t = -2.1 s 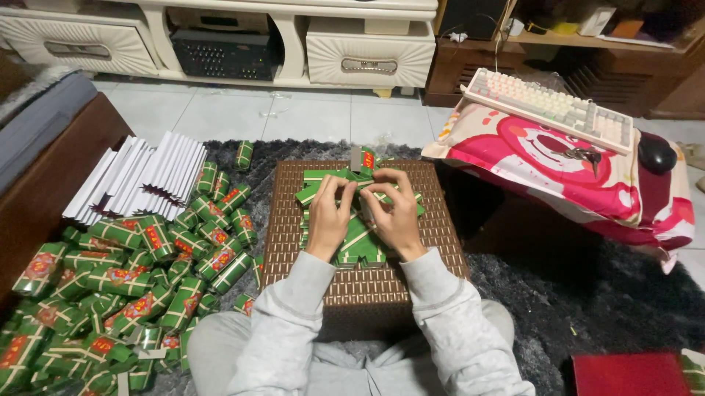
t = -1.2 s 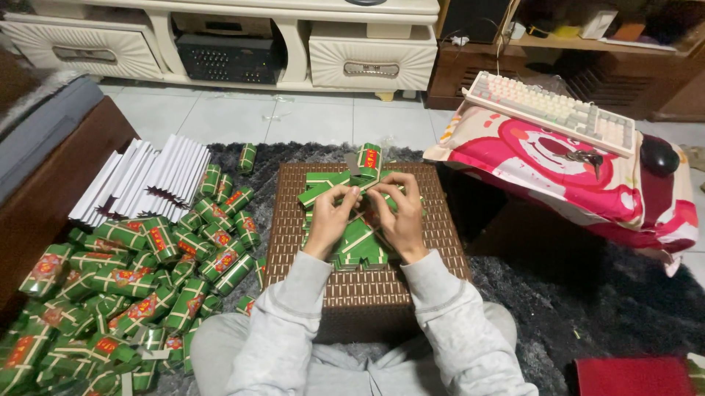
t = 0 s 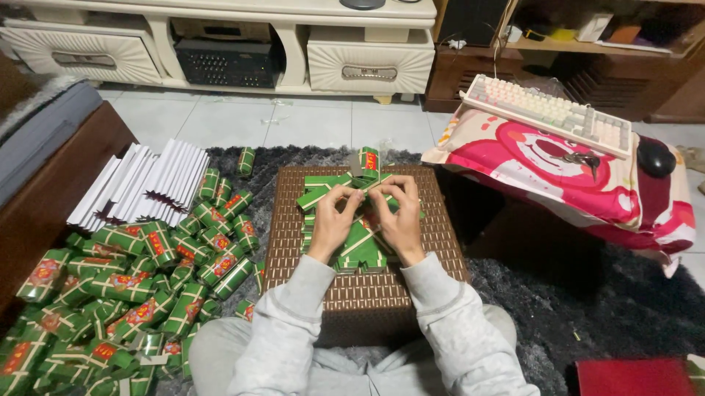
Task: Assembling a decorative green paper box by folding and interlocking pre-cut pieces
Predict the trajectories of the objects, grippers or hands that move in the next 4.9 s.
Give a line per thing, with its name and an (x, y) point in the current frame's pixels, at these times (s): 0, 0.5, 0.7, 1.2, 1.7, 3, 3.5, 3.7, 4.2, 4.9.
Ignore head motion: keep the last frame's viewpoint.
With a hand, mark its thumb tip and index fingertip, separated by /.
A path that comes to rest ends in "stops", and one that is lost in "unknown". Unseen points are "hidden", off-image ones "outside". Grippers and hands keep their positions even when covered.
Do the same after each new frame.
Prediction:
green folded paper box: (368, 171) (368, 174) (369, 173) (372, 180) (374, 183) (364, 194) (380, 188) (370, 188) (364, 191) (366, 192)
left hand: (362, 192)/(364, 199) (362, 194)/(364, 199) (363, 194)/(365, 198) (367, 198)/(367, 203) (379, 208)/(349, 182) (367, 213)/(352, 178) (370, 206)/(362, 184) (355, 194)/(355, 188) (350, 192)/(348, 179) (361, 195)/(360, 187)
right hand: (373, 192)/(374, 193) (373, 191)/(373, 191) (375, 190)/(375, 191) (376, 191)/(380, 192) (392, 183)/(393, 183) (363, 208)/(375, 189) (399, 188)/(415, 176) (386, 186)/(394, 176) (382, 185)/(383, 177) (380, 189)/(378, 180)

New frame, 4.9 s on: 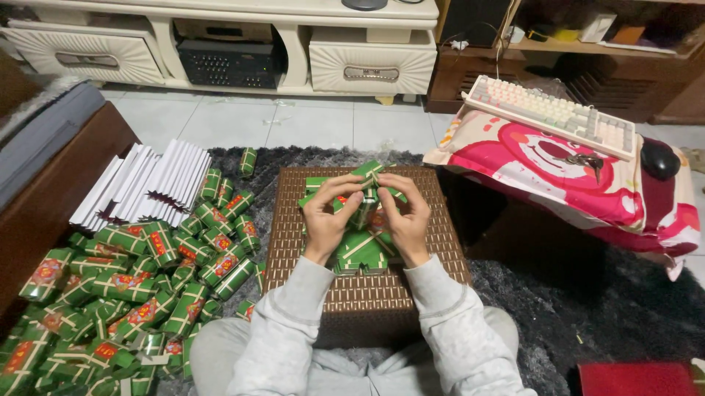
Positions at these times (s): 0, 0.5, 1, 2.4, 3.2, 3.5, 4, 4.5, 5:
green folded paper box: (368, 191) (372, 194) (376, 188) (357, 179) (360, 179) (359, 178) (360, 179) (348, 180) (355, 189)
left hand: (363, 194)/(362, 186) (366, 199)/(366, 194) (371, 198)/(372, 192) (357, 197)/(355, 203) (356, 198)/(357, 205) (358, 201)/(358, 206) (366, 202)/(363, 207) (359, 196)/(321, 177) (371, 210)/(342, 178)
right hand: (382, 188)/(380, 179) (385, 195)/(381, 185) (381, 193)/(386, 186) (371, 197)/(371, 194) (370, 197)/(371, 196) (372, 197)/(372, 196) (376, 192)/(378, 192) (394, 186)/(385, 200) (366, 209)/(368, 180)

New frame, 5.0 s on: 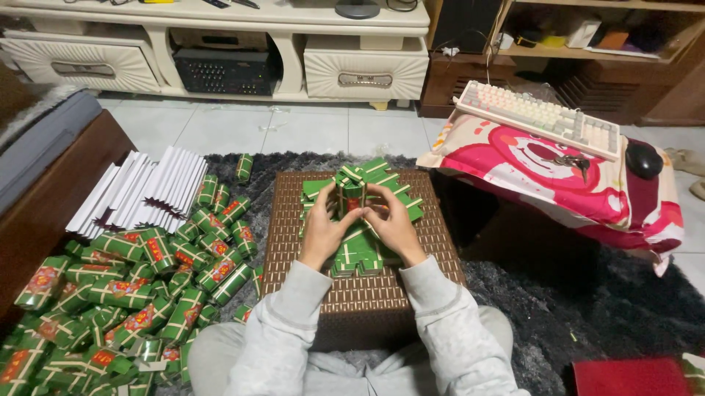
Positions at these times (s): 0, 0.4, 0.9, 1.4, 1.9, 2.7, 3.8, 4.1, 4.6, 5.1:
green folded paper box: (350, 192) (247, 183) (123, 288) hidden hidden hidden hidden hidden hidden hidden
green pre-cut box sheet with red emblem: (359, 213) (359, 213) (363, 204) (369, 190) (360, 164) (358, 152) (346, 176) (349, 176) (349, 178) (360, 186)
left hand: (366, 212)/(337, 182) (263, 196)/(279, 163) (389, 249)/(358, 202) (377, 220)/(340, 175) (326, 193)/(318, 180) (341, 196)/(307, 171) (313, 186)/(302, 183) (317, 188)/(304, 184) (316, 188)/(304, 182) (330, 195)/(317, 189)
right hand: (362, 212)/(363, 184) (367, 203)/(371, 186) (370, 208)/(396, 187) (408, 188)/(433, 166) (408, 183)/(419, 168) (412, 179)/(410, 175) (402, 180)/(407, 168) (400, 184)/(398, 184) (402, 182)/(425, 160) (416, 178)/(416, 171)

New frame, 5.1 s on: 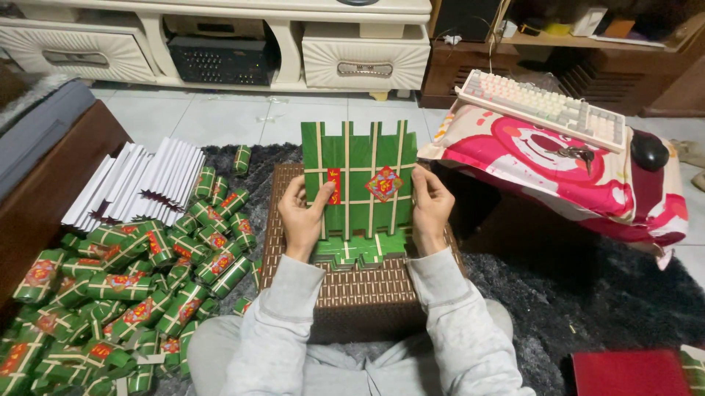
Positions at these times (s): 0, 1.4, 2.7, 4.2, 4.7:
green pre-cut box sheet with red emblem: (359, 179) (361, 173) (325, 183) (358, 175) (357, 174)
left hand: (329, 188)/(316, 182) (332, 187)/(308, 166) (334, 216)/(349, 205) (333, 213)/(340, 205) (336, 212)/(349, 207)
right hand: (417, 171)/(417, 164) (406, 166)/(409, 153) (369, 212)/(362, 206) (405, 185)/(407, 183) (374, 206)/(372, 203)

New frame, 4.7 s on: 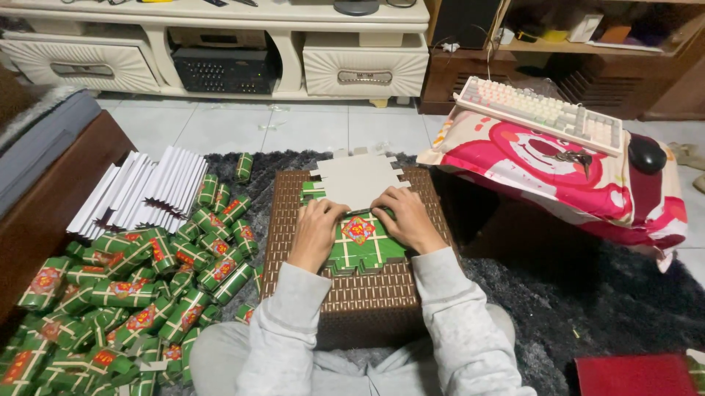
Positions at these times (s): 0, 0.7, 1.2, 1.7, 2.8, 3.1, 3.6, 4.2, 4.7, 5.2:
green pre-cut box sheet with red emblem: (358, 180) (350, 183) (351, 190) (350, 189) (328, 185) (329, 186) (343, 186) (345, 188) (339, 189) (334, 184)
left hand: (337, 218)/(350, 213) (323, 218)/(335, 212) (324, 215)/(322, 200) (346, 231)/(346, 206) (328, 225)/(345, 212) (328, 225)/(344, 216) (328, 220)/(340, 207) (331, 224)/(339, 217) (333, 219)/(344, 213) (320, 204)/(328, 196)
right hand: (376, 211)/(373, 209) (368, 213)/(362, 210) (362, 224)/(359, 222) (361, 224)/(360, 221) (372, 208)/(375, 198) (371, 213)/(369, 197) (371, 215)/(362, 204) (367, 221)/(363, 218) (369, 212)/(362, 210) (375, 198)/(385, 173)

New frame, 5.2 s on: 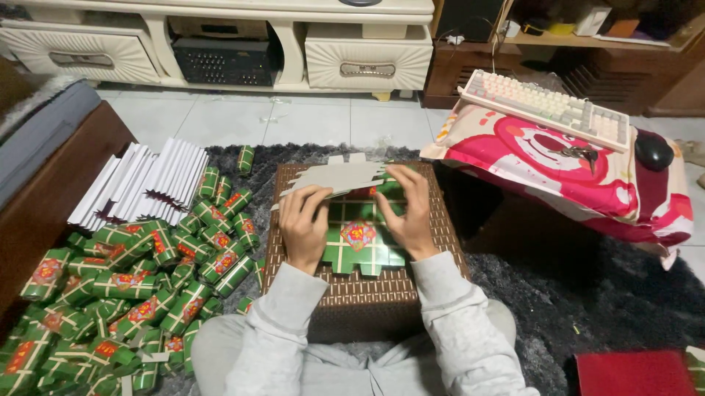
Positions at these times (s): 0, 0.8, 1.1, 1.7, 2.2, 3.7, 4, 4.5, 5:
green pre-cut box sheet with red emblem: (336, 179) (354, 165) (362, 192) (362, 190) (360, 195) (363, 208) (363, 209) (365, 209) (355, 203)
left hand: (322, 199)/(330, 191) (307, 173)/(305, 164) (318, 184)/(316, 174) (322, 187)/(320, 176) (323, 184)/(323, 171) (324, 187)/(322, 173) (320, 191)/(327, 182) (326, 188)/(327, 175) (315, 180)/(300, 165)
right hand: (377, 193)/(388, 168) (426, 174)/(423, 155) (422, 172)/(430, 153) (406, 179)/(412, 156) (408, 180)/(407, 165) (406, 181)/(406, 164) (413, 180)/(404, 177) (396, 185)/(400, 175) (379, 172)/(382, 161)

